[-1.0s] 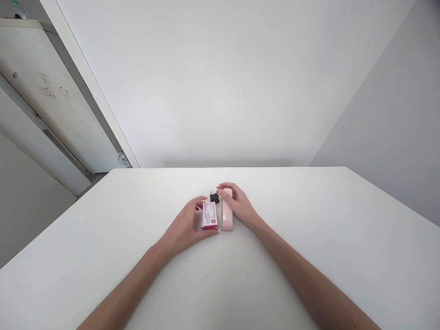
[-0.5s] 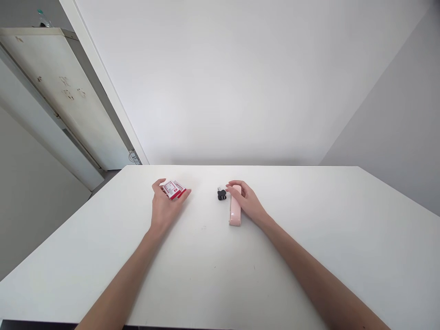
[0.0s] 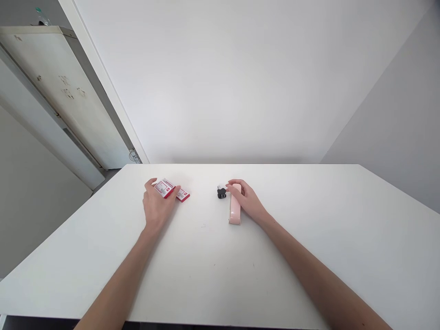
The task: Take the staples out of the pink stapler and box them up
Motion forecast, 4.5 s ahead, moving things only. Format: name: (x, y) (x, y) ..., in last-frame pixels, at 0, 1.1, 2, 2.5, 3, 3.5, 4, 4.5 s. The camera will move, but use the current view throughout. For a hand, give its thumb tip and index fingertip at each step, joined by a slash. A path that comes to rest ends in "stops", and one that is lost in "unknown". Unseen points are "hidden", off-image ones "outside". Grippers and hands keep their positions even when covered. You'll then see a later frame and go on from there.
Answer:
pink stapler: (235, 205) (235, 205) (235, 210) (234, 209) (235, 207) (232, 217) (231, 211) (223, 200)
red and white staple box: (163, 187) (145, 202) stops
black binder clips: (221, 192) (221, 192) (212, 190) (177, 185) stops
left hand: (178, 188)/(155, 180) (176, 192)/(170, 187) (210, 205)/(217, 192) (186, 198)/(185, 186) (191, 199)/(198, 188) (218, 215)/(223, 212) (216, 216)/(220, 215) (214, 208)/(213, 208)
right hand: (229, 186)/(228, 185) (229, 186)/(228, 186) (225, 192)/(220, 184) (222, 197)/(222, 182) (224, 202)/(223, 182) (220, 216)/(213, 191) (220, 215)/(214, 193) (221, 200)/(216, 195)

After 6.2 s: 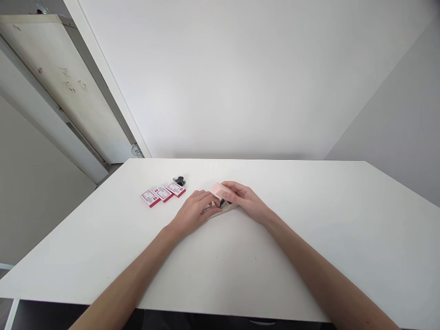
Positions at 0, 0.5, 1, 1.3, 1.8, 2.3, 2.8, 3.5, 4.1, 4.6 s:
pink stapler: (223, 198) (222, 198) (226, 185) (214, 185) (214, 185) (207, 180) (184, 175) stops
red and white staple box: (176, 189) (176, 189) (176, 189) (176, 189) (176, 189) (176, 189) (177, 191) (179, 193) (217, 209) (231, 211)
silver strip of staples: hidden (208, 187) (201, 180) (213, 189) (219, 192) (234, 177) (233, 179) (233, 179) (220, 214) (227, 200)
left hand: (220, 208)/(219, 209) (208, 187)/(206, 190) (199, 180)/(200, 188) (212, 189)/(210, 195) (217, 198)/(214, 193) (214, 201)/(219, 185) (196, 189)/(190, 169) (194, 192)/(175, 175) (227, 230)/(215, 188) (223, 203)/(226, 194)
right hand: (225, 193)/(218, 190) (223, 192)/(218, 188) (230, 185)/(227, 175) (224, 189)/(219, 179) (223, 191)/(222, 199) (236, 178)/(234, 186) (235, 179)/(233, 188) (236, 179)/(233, 188) (222, 211)/(217, 220) (229, 199)/(225, 208)

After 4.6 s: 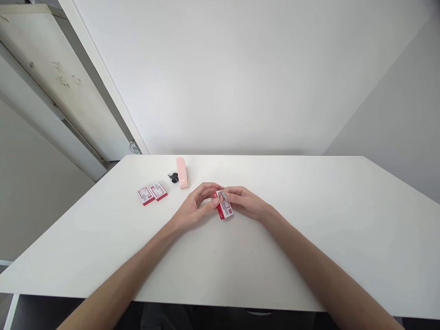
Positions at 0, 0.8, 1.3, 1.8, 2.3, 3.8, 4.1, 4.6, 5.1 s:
red and white staple box: (223, 204) (236, 221) (217, 191) (218, 196) (213, 193) (206, 193) (205, 194) (206, 192) (212, 194)
silver strip of staples: (223, 195) (234, 171) (235, 171) (223, 195) (223, 192) (218, 190) (216, 192) hidden hidden
left hand: (219, 199)/(222, 190) (234, 230)/(232, 211) (224, 202)/(211, 178) (215, 192)/(216, 184) (209, 185)/(207, 183) (208, 185)/(205, 188) (206, 184)/(203, 187) (206, 183)/(202, 185) (212, 188)/(214, 188)
right hand: (225, 195)/(222, 204) (234, 173)/(231, 179) (235, 173)/(233, 178) (223, 194)/(221, 202) (226, 194)/(223, 201) (220, 188)/(222, 195) (220, 192)/(221, 196) (219, 188)/(218, 188) (217, 194)/(215, 189)

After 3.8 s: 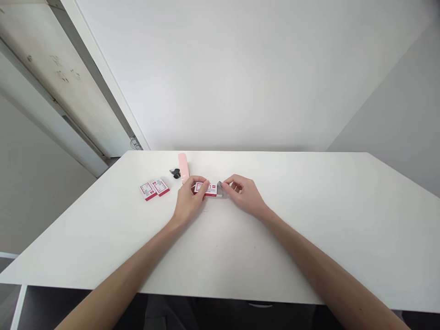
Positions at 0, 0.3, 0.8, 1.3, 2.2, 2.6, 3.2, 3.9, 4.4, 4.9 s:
red and white staple box: (208, 189) (207, 189) (208, 187) (214, 190) (161, 179) (167, 195) stops
left hand: (210, 181)/(207, 184) (208, 180)/(204, 183) (208, 178)/(204, 181) (214, 184)/(216, 184) (165, 180)/(164, 178) (173, 197)/(161, 179) (214, 200)/(211, 205) (221, 197)/(216, 202) (222, 199)/(216, 203) (222, 202)/(217, 207)
right hand: (222, 183)/(224, 190) (222, 187)/(222, 192) (221, 184)/(220, 184) (219, 190)/(217, 184) (226, 179)/(223, 180) (225, 180)/(222, 183) (228, 176)/(233, 189) (223, 184)/(239, 191) (222, 185)/(239, 193) (222, 189)/(238, 199)

